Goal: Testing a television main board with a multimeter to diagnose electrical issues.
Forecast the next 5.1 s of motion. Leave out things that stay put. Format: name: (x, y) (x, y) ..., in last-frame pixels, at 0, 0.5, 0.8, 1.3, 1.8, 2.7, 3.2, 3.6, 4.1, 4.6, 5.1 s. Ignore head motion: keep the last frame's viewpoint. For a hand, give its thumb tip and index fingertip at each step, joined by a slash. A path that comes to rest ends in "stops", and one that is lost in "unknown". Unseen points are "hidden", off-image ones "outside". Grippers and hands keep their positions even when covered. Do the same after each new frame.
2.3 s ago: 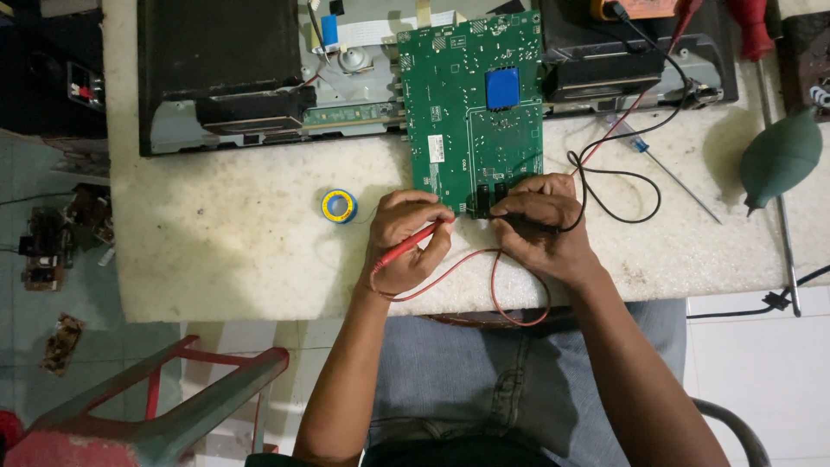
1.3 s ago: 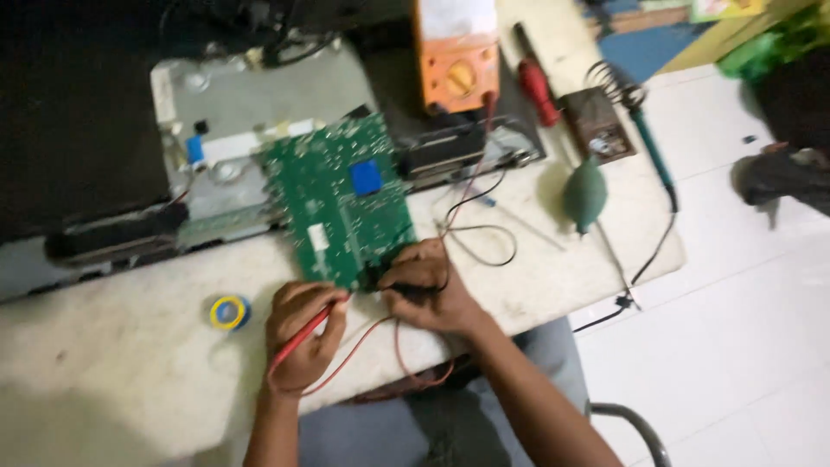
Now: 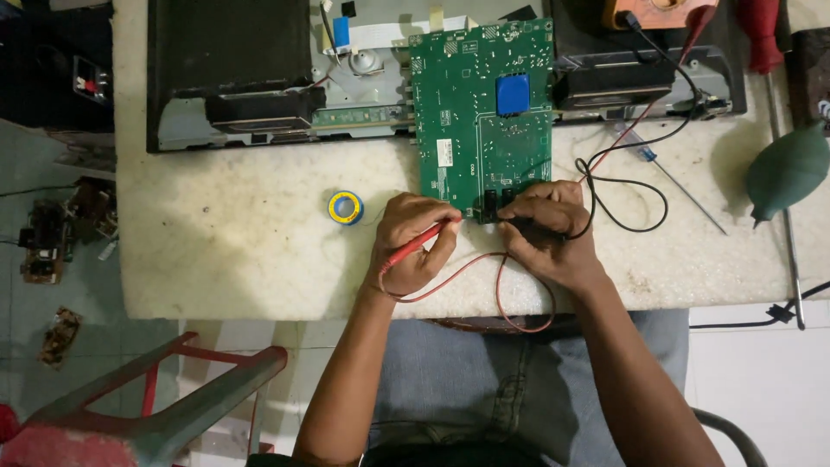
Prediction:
red multimeter probe: (414, 244) (415, 245) (415, 246) (413, 245) (394, 238) (379, 231) (386, 231) (386, 231) (390, 229) (416, 202) (441, 207)
black multimeter probe: (529, 227) (531, 229) (530, 230) (527, 229) (527, 223) (519, 225) (520, 228) (520, 226) (520, 226) (546, 217) (543, 202)
left hand: (457, 223)/(463, 222) (454, 222)/(463, 222) (454, 222)/(462, 219) (454, 223)/(461, 220) (431, 215)/(433, 207) (407, 203)/(403, 183) (419, 204)/(414, 186) (420, 203)/(416, 186) (422, 205)/(417, 186) (460, 170)/(455, 152) (482, 181)/(482, 171)
right hand: (498, 222)/(502, 219) (500, 224)/(503, 217) (499, 232)/(501, 222) (501, 229)/(504, 220) (500, 221)/(505, 212) (489, 232)/(493, 220) (487, 231)/(492, 221) (486, 230)/(494, 220) (487, 232)/(493, 221) (520, 205)/(527, 198) (521, 196)/(529, 185)

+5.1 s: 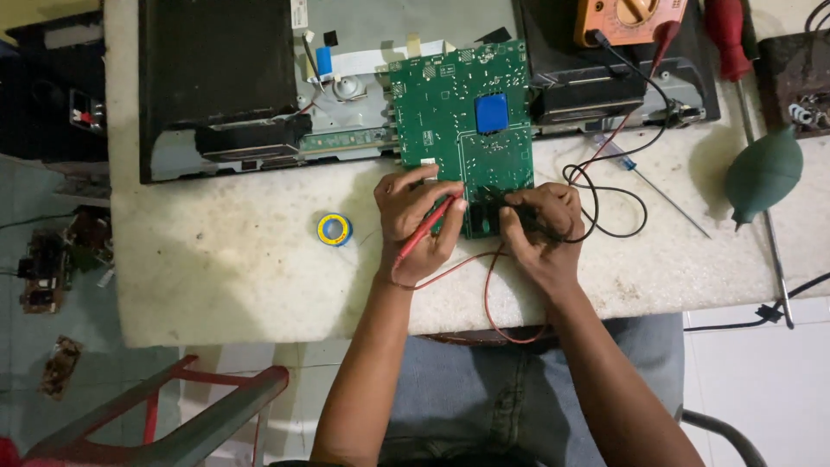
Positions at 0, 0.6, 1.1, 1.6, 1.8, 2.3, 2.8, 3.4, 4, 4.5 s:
red multimeter probe: (425, 227) (428, 225) (426, 228) (441, 227) (442, 227) (444, 226) (443, 223) (444, 226) (449, 227) (473, 223)
black multimeter probe: (527, 217) (521, 213) (521, 216) (532, 213) (530, 212) (529, 211) (528, 211) (533, 209) (537, 211) (566, 211)
left hand: (464, 200)/(463, 190) (465, 199)/(464, 190) (465, 200)/(466, 191) (477, 204)/(476, 191) (481, 205)/(479, 189) (482, 204)/(483, 189) (479, 202)/(480, 187) (480, 205)/(484, 192) (484, 206)/(489, 193) (510, 200)/(510, 183)
right hand: (505, 211)/(512, 200) (496, 210)/(502, 197) (496, 209)/(498, 198) (513, 201)/(518, 192) (510, 201)/(517, 192) (508, 204)/(513, 193) (508, 203)/(514, 193) (514, 199)/(519, 189) (516, 199)/(522, 192) (544, 201)/(547, 196)

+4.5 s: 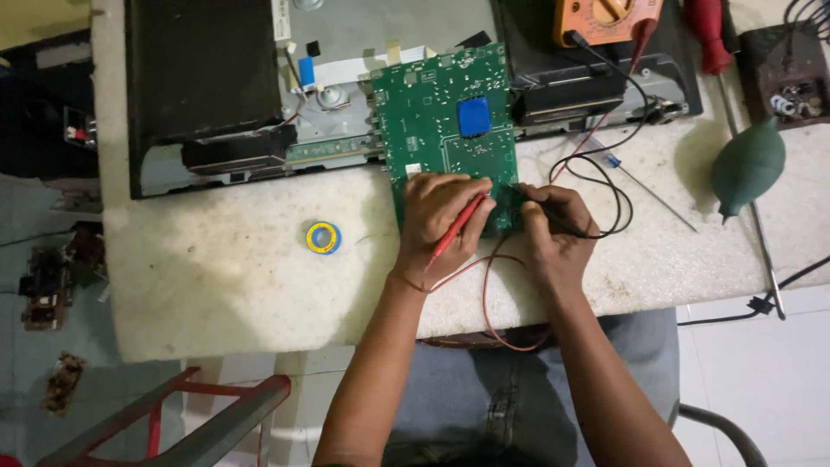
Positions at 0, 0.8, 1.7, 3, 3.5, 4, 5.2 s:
green TV main circuit board: (445, 144) (445, 144) (445, 147) (448, 142) (474, 137) (528, 142) (524, 145)
red multimeter probe: (456, 227) (454, 229) (376, 220) (381, 250) (393, 252) (424, 237) (417, 214)
black multimeter probe: (550, 211) (544, 213) (556, 190) (558, 189) (587, 191) (632, 195) (626, 188)
left hand: (492, 203)/(491, 186) (490, 203)/(494, 190) (369, 174)/(374, 155) (381, 192)/(394, 173) (402, 195)/(417, 176) (454, 191)/(468, 176) (470, 188)/(448, 166)
right hand: (528, 202)/(530, 197) (518, 204)/(522, 196) (516, 191)/(533, 169) (511, 191)/(535, 173) (544, 185)/(575, 175) (586, 186)/(616, 174) (581, 187)/(604, 178)

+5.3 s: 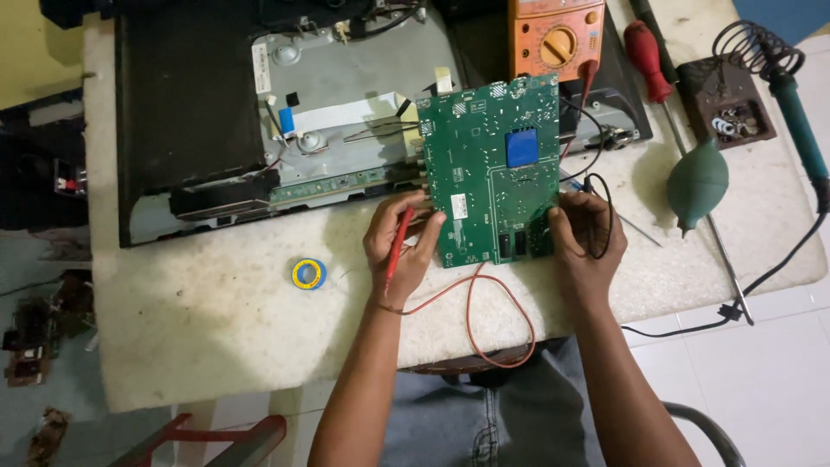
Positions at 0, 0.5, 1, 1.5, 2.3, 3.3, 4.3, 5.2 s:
green TV main circuit board: (490, 174) (490, 173) (482, 175) (380, 97) (379, 95) (378, 101) stops
red multimeter probe: (397, 244) (399, 238) (375, 225) (285, 187) (298, 171) (308, 160) stops
black multimeter probe: (589, 210) (588, 209) (571, 229) (479, 143) (456, 140) (444, 148) (427, 133) (420, 126)
left hand: (445, 216)/(423, 197) (442, 209)/(421, 192) (415, 184)/(400, 160) (311, 140)/(321, 146) (315, 114)/(325, 109) (319, 115)/(335, 127) (321, 116)/(331, 118) (322, 116)/(336, 126)
right hand: (548, 209)/(568, 200) (549, 209)/(568, 200) (547, 215)/(551, 190) (457, 132)/(463, 88) (440, 151)/(429, 114) (432, 155)/(421, 129) (418, 138)/(410, 117) (415, 137)/(410, 112)

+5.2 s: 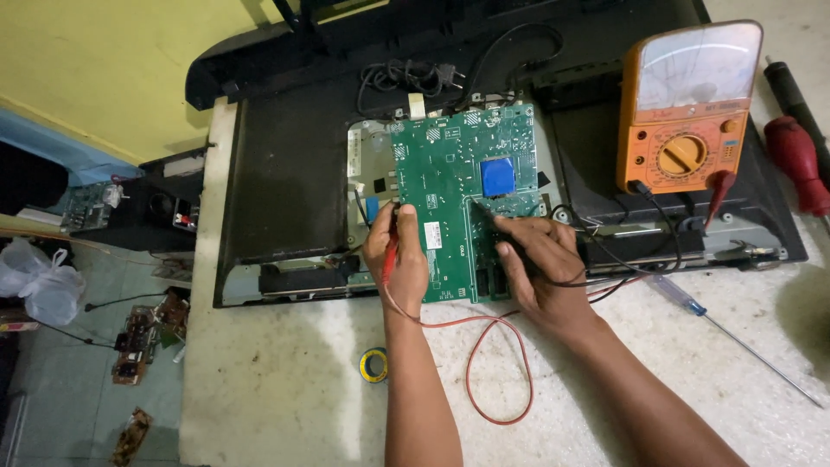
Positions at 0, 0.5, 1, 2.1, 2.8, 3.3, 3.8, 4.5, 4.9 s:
green TV main circuit board: (467, 205) (482, 205) (484, 206) (483, 211) (487, 212) (482, 212) (480, 212) (471, 210) (444, 207)
red multimeter probe: (390, 254) (403, 256) (405, 264) (405, 270) (408, 273) (406, 270) (405, 271) (384, 277) (355, 270)
black multimeter probe: (507, 235) (517, 231) (528, 236) (531, 218) (539, 213) (546, 211) (547, 212) (572, 207) (528, 215)
left hand: (405, 212)/(418, 220) (418, 212)/(423, 209) (419, 214)/(420, 206) (420, 219)/(420, 210) (421, 221)/(420, 210) (420, 219)/(418, 210) (419, 219)/(418, 210) (407, 224)/(411, 221) (387, 225)/(392, 214)
right hand: (501, 245)/(497, 220) (513, 242)/(508, 217) (525, 245)/(518, 223) (530, 233)/(530, 204) (538, 232)/(536, 203) (546, 232)/(547, 199) (547, 230)/(552, 197) (562, 238)/(566, 197) (523, 241)/(519, 205)

